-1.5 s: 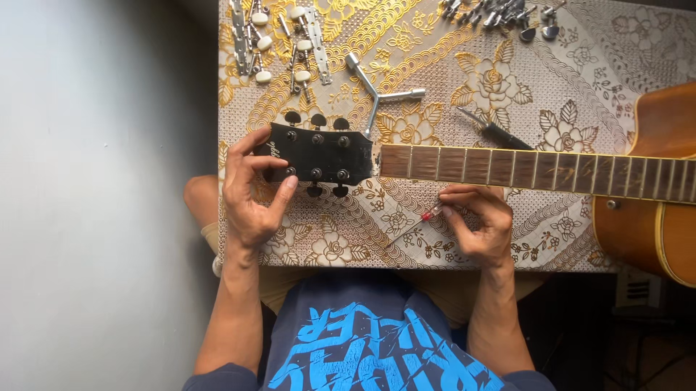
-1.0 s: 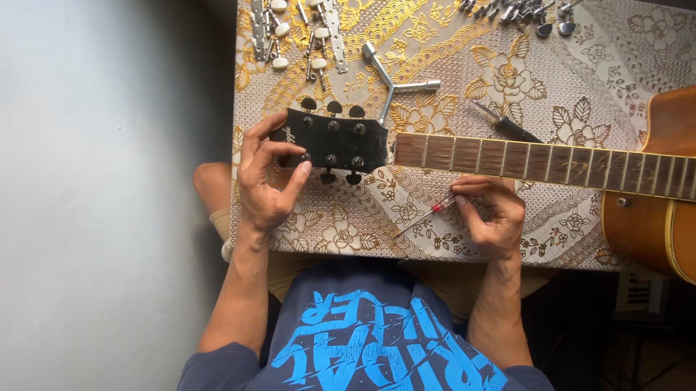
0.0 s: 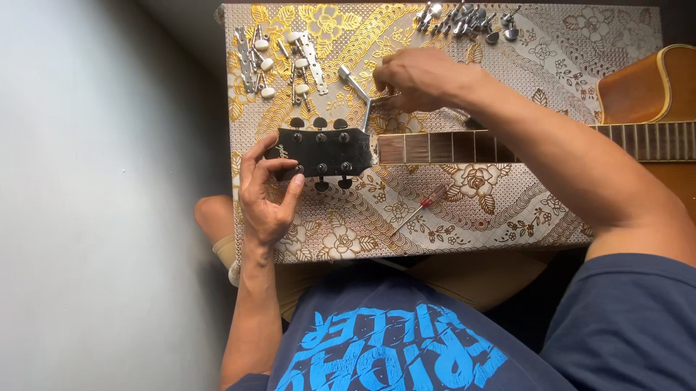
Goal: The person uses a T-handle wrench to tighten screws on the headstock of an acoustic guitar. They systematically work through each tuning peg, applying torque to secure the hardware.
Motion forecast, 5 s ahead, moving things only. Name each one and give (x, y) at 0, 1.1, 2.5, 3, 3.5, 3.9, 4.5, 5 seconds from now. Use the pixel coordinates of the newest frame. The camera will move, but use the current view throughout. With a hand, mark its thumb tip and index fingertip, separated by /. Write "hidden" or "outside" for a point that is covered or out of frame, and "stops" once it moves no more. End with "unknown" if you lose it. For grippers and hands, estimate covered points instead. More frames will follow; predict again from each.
Y-shaped metal socket wrench: (369, 101) (379, 111) (335, 160) (329, 161) stops
left hand: (299, 177)/(295, 166) (318, 164)/(316, 147) (352, 170)/(341, 159) (348, 172)/(337, 167) stops
right hand: (388, 103)/(389, 94) (398, 86)/(399, 93) (350, 159)/(340, 131) (335, 168)/(334, 162) (330, 169)/(336, 164) (333, 172)/(336, 163) (335, 171)/(334, 169) (334, 167)/(334, 168)

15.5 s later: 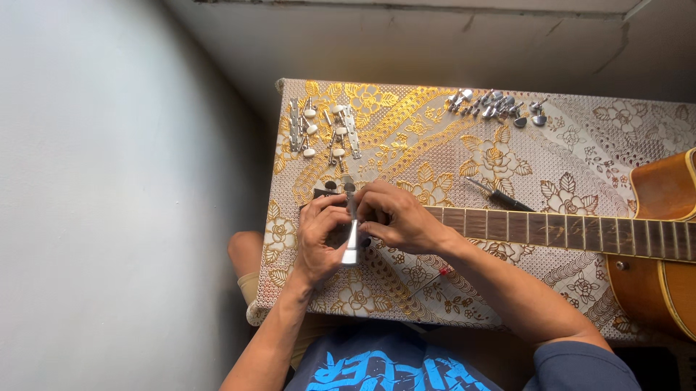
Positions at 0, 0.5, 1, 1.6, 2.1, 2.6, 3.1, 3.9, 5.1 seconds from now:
right hand: (356, 229)/(361, 221) (351, 221)/(347, 216) (349, 224)/(350, 223) (352, 227)/(362, 223) (351, 229)/(350, 226) (354, 225)/(352, 222) (353, 226)/(356, 225) (351, 229)/(351, 228) (352, 230)/(358, 228)

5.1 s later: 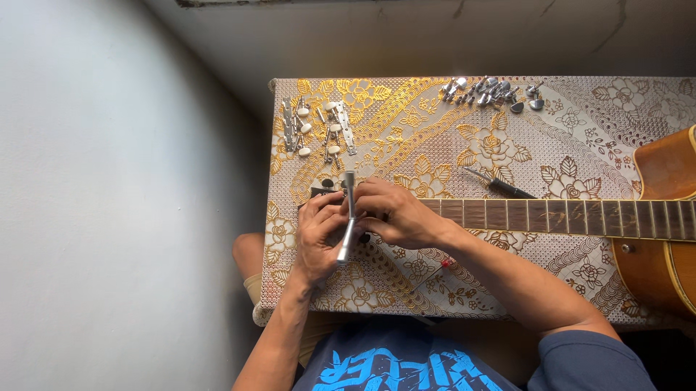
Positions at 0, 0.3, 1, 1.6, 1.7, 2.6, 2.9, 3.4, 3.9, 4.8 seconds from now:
Y-shaped metal socket wrench: (352, 218) (355, 219) (356, 216) (356, 216) (354, 220) (363, 204) (360, 211) (353, 222) stops
right hand: (349, 228)/(355, 224) (347, 228)/(349, 220) (348, 228)/(356, 222) (350, 228)/(359, 222) (351, 229)/(356, 225) (354, 210)/(356, 209) (352, 218)/(352, 216) (352, 225)/(358, 227) stops

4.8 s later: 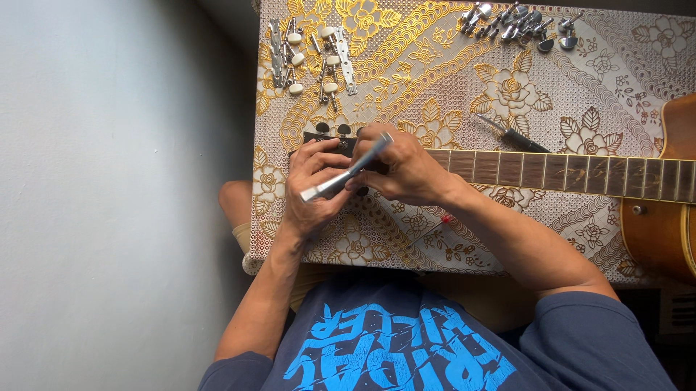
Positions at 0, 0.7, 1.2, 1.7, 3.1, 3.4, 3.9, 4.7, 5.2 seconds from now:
Y-shaped metal socket wrench: (351, 172) (346, 177) (353, 171) (347, 174) (343, 172) (350, 171) (342, 172) (371, 132) (369, 141)
right hand: (348, 180)/(356, 172) (346, 179)/(351, 176) (348, 179)/(353, 170) (346, 179)/(348, 172) (344, 180)/(346, 177) (345, 179)/(349, 171) (346, 178)/(351, 176) (381, 132)/(375, 131) (387, 135)/(373, 135)

